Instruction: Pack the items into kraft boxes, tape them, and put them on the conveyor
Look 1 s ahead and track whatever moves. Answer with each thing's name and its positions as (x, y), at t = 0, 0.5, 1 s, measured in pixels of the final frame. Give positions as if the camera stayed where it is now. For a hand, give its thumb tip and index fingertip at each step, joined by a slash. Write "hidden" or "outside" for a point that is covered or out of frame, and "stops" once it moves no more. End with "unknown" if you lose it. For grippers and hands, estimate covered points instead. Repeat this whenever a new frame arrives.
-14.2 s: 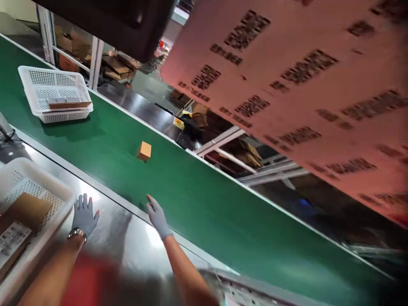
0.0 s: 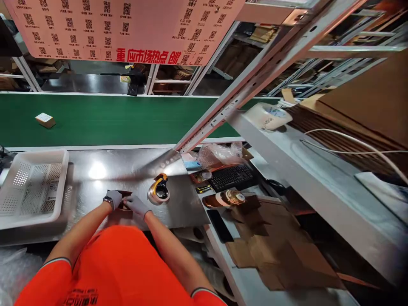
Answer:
left hand: (122, 202)/(120, 201) (113, 218)/(110, 204) (112, 205)/(106, 201)
right hand: (121, 199)/(123, 204) (121, 215)/(120, 210) (124, 207)/(124, 202)

